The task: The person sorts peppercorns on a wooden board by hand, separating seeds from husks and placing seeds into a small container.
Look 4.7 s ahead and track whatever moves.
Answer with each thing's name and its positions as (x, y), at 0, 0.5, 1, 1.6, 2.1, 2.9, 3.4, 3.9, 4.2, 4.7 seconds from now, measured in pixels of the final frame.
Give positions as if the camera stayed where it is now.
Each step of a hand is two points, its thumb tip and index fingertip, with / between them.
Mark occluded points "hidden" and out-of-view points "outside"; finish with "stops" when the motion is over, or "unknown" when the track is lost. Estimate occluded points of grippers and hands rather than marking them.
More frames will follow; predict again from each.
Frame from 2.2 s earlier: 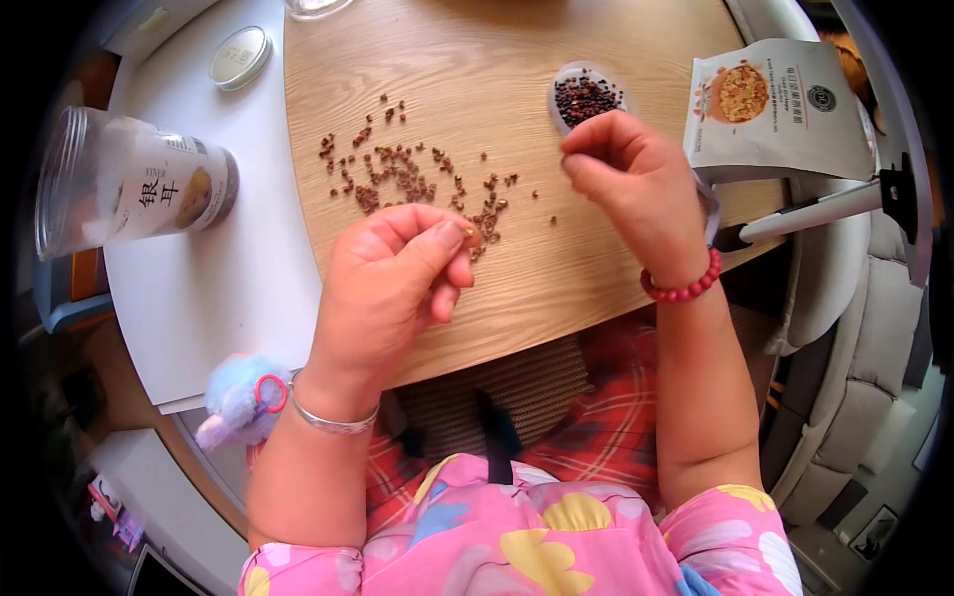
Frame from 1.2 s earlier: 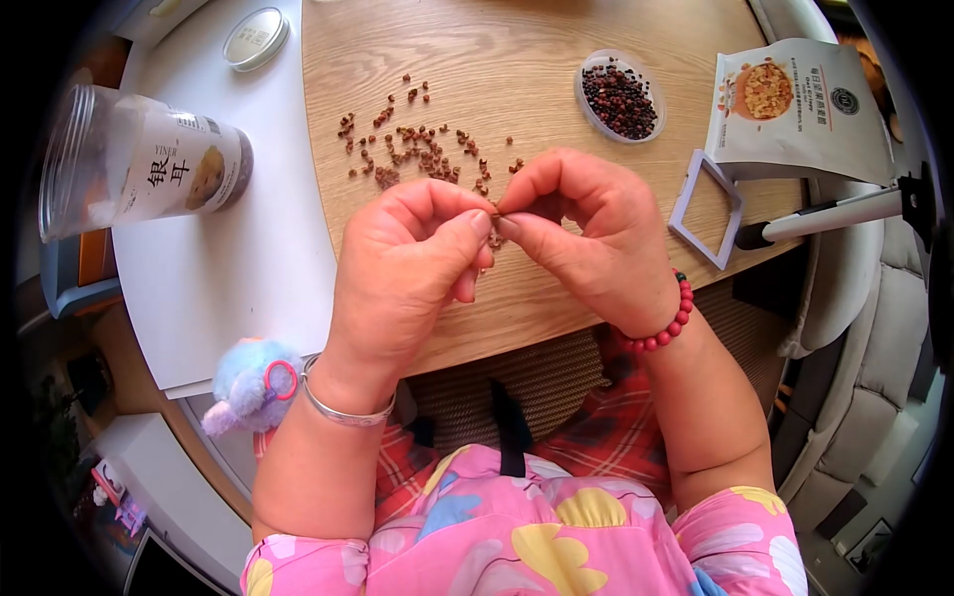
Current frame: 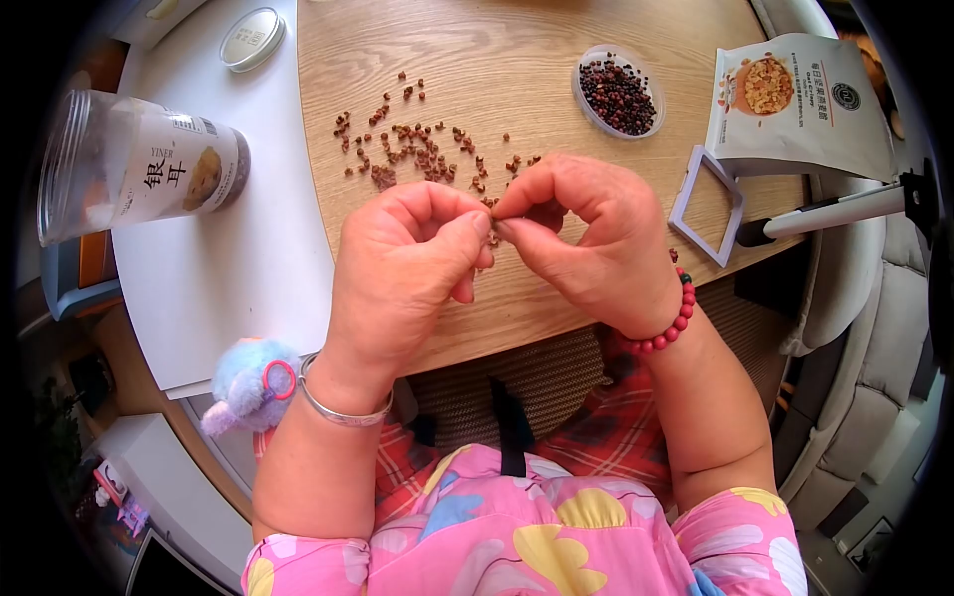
right hand: (512, 223)/(512, 211) (511, 226)/(513, 215) (508, 224)/(509, 216) (505, 223)/(506, 218) (505, 224)/(499, 217) (504, 222)/(497, 215) (499, 221)/(490, 211) (507, 208)/(506, 204) stops

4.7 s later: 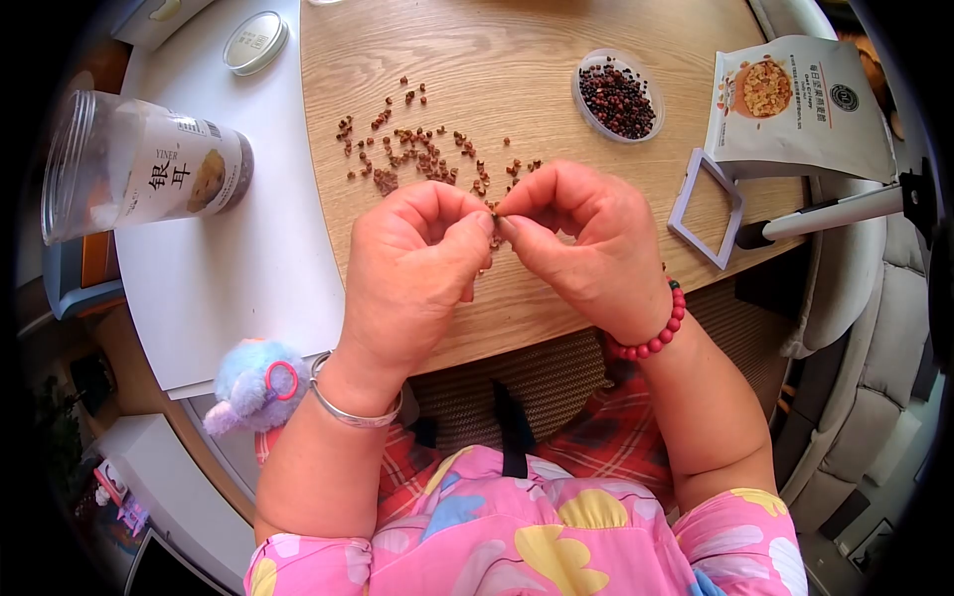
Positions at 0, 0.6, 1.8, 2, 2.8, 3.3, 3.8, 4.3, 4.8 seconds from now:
left hand: (488, 212)/(487, 216) (488, 223)/(486, 229) (491, 216)/(495, 226) (487, 213)/(494, 227) (282, 191)/(336, 112) (174, 417)/(184, 348) (272, 357)/(285, 321) (219, 363)/(240, 318) (278, 96)/(335, 72)
right hand: (508, 221)/(505, 213) (512, 232)/(516, 224) (525, 222)/(527, 212) (520, 217)/(519, 206) (602, 126)/(600, 117) (564, 139)/(552, 124) (468, 190)/(447, 184) (478, 187)/(465, 185) (466, 193)/(469, 179)

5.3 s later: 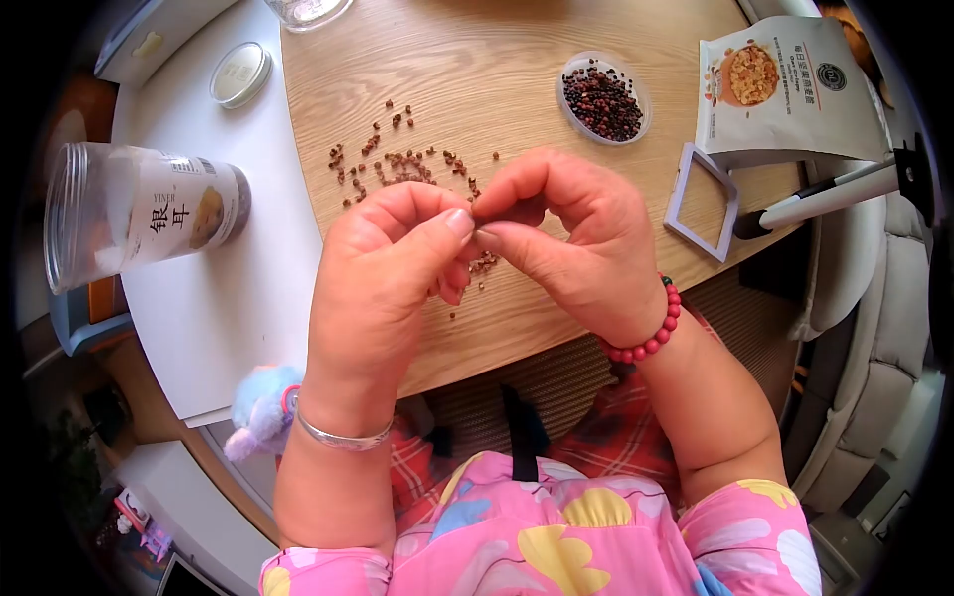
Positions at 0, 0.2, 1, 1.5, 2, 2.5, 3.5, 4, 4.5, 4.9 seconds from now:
reddish-brown peppercorn: (475, 226) (479, 212) (463, 208) (482, 219) (496, 216) (502, 216) (505, 217) (503, 219) (501, 221) (497, 229)
left hand: (454, 207)/(465, 205) (448, 202)/(463, 204) (444, 203)/(449, 191) (465, 218)/(468, 199) (468, 210)/(481, 206) (484, 215)/(489, 210) (494, 219)/(490, 208) (493, 219)/(489, 209) (494, 219)/(488, 211) (490, 226)/(485, 223)
right hand: (486, 229)/(486, 208) (494, 215)/(484, 198) (529, 281)/(530, 276) (522, 232)/(524, 226) (510, 229)/(503, 202) (513, 217)/(504, 202) (514, 217)/(513, 213) (512, 219)/(510, 214) (509, 224)/(507, 217) (504, 233)/(509, 228)

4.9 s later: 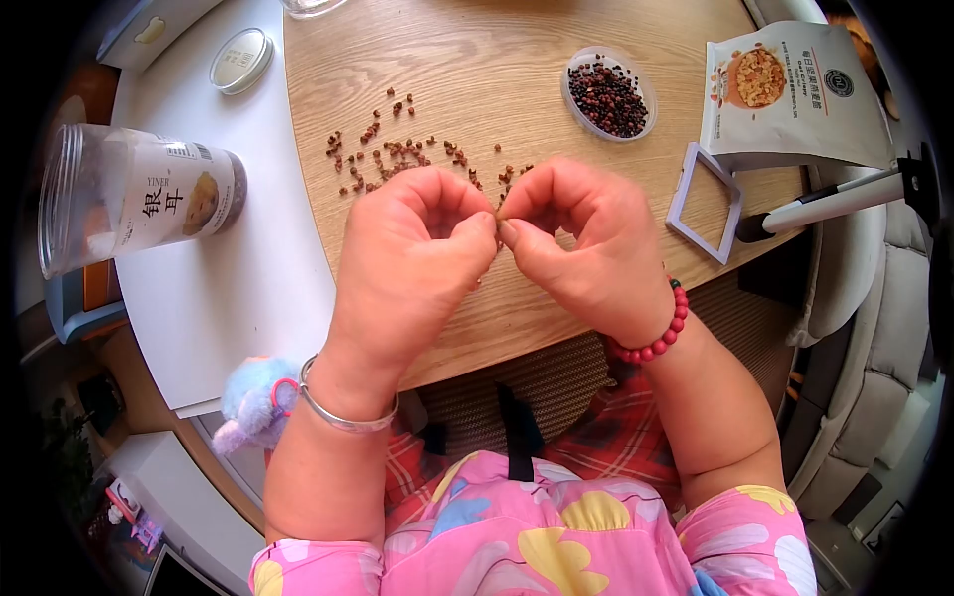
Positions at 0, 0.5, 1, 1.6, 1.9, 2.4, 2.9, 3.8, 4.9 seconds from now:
reddish-brown peppercorn: (498, 221) (472, 198) (478, 197) hidden hidden hidden hidden hidden hidden
left hand: (491, 217)/(486, 214) (463, 193)/(465, 198) (466, 190)/(466, 198) (378, 151)/(392, 153) (363, 161)/(368, 156) (387, 168)/(386, 168) (398, 164)/(393, 171) (361, 164)/(360, 172) (344, 159)/(342, 171)
right hand: (506, 225)/(511, 220) (514, 215)/(514, 206) (501, 194)/(492, 182) (595, 116)/(593, 114) (620, 108)/(619, 99) (490, 167)/(489, 168) (496, 165)/(499, 164) (631, 94)/(630, 91) (444, 208)/(417, 199)

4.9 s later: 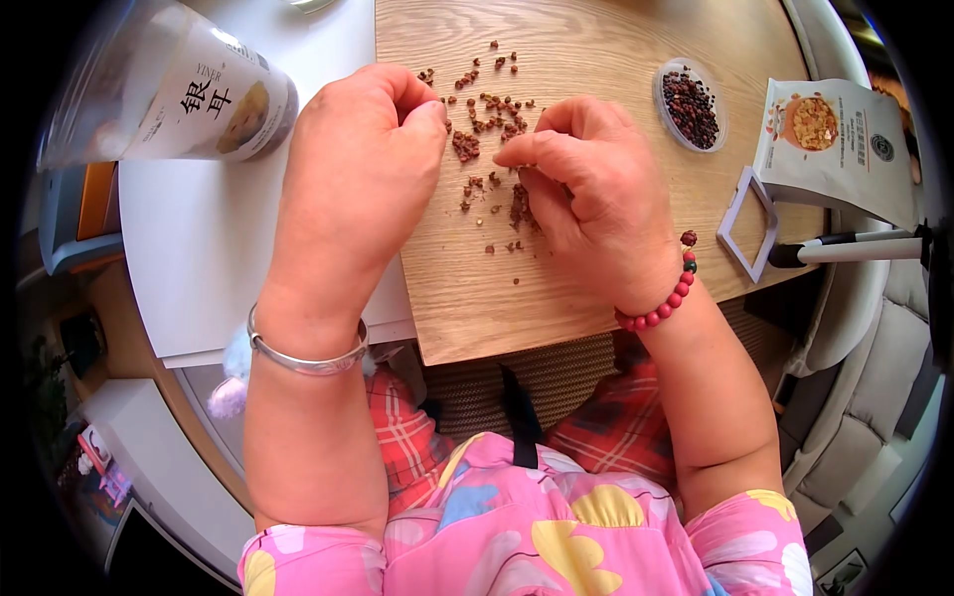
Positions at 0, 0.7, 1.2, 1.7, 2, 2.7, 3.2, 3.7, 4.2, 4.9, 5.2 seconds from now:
reddish-brown peppercorn: hidden hidden hidden (506, 187) (511, 187) (515, 163) (551, 162) (552, 169) (550, 191) (561, 202) (562, 189)
left hand: (433, 101)/(423, 114) (419, 127)/(413, 127) (426, 150)/(414, 146) (436, 172)/(432, 170) (452, 165)/(441, 166) (490, 161)/(476, 171) (537, 155)/(529, 166) (546, 157)/(541, 178) (550, 186)/(537, 201) (559, 197)/(547, 212) (558, 178)/(548, 193)
right hand: (528, 175)/(505, 159) (531, 172)/(517, 161) (552, 178)/(542, 170) (537, 185)/(538, 179) (529, 185)/(533, 182) (533, 177)/(539, 174) (563, 167)/(562, 162) (572, 176)/(566, 168) (570, 196)/(577, 189) (579, 202)/(582, 198) (576, 199)/(583, 188)

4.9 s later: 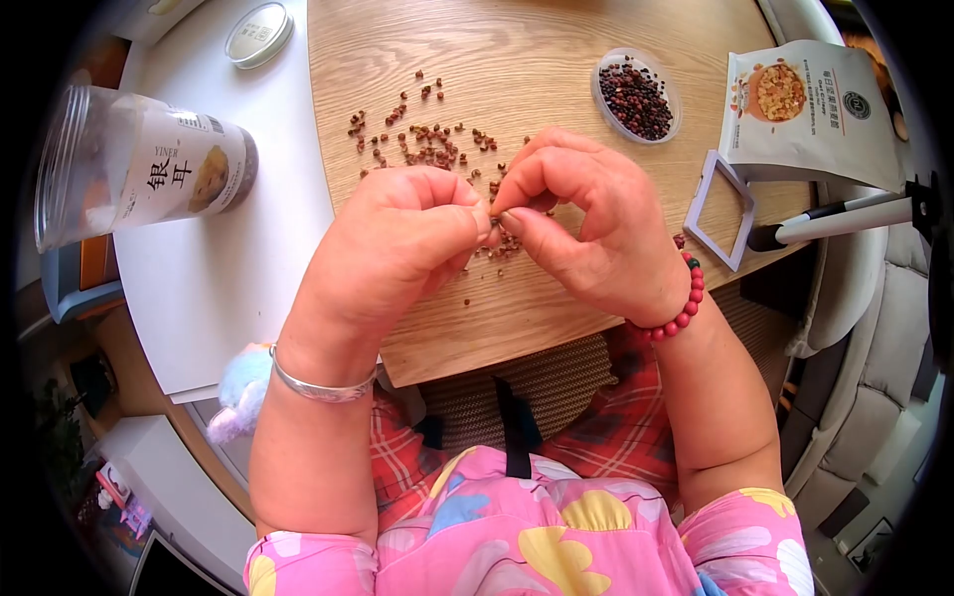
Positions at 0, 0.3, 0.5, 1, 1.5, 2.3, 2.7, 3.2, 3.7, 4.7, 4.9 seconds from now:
reddish-brown peppercorn: (495, 219) (492, 206) (492, 209) (501, 202) (500, 198) hidden hidden hidden hidden hidden hidden
left hand: (491, 215)/(484, 230) (485, 196)/(481, 212) (486, 196)/(482, 208) (492, 195)/(489, 214) (495, 187)/(491, 204) (455, 212)/(446, 224) (417, 182)/(406, 198) (378, 192)/(363, 198) (376, 210)/(356, 217) stops
right hand: (516, 216)/(516, 212) (509, 214)/(517, 201) (506, 216)/(516, 204) (519, 208)/(525, 200) (516, 204)/(513, 193) (652, 113)/(652, 105) (605, 118)/(605, 107) (496, 200)/(479, 195) (482, 207)/(454, 200) (483, 215)/(446, 210) (503, 204)/(464, 198)

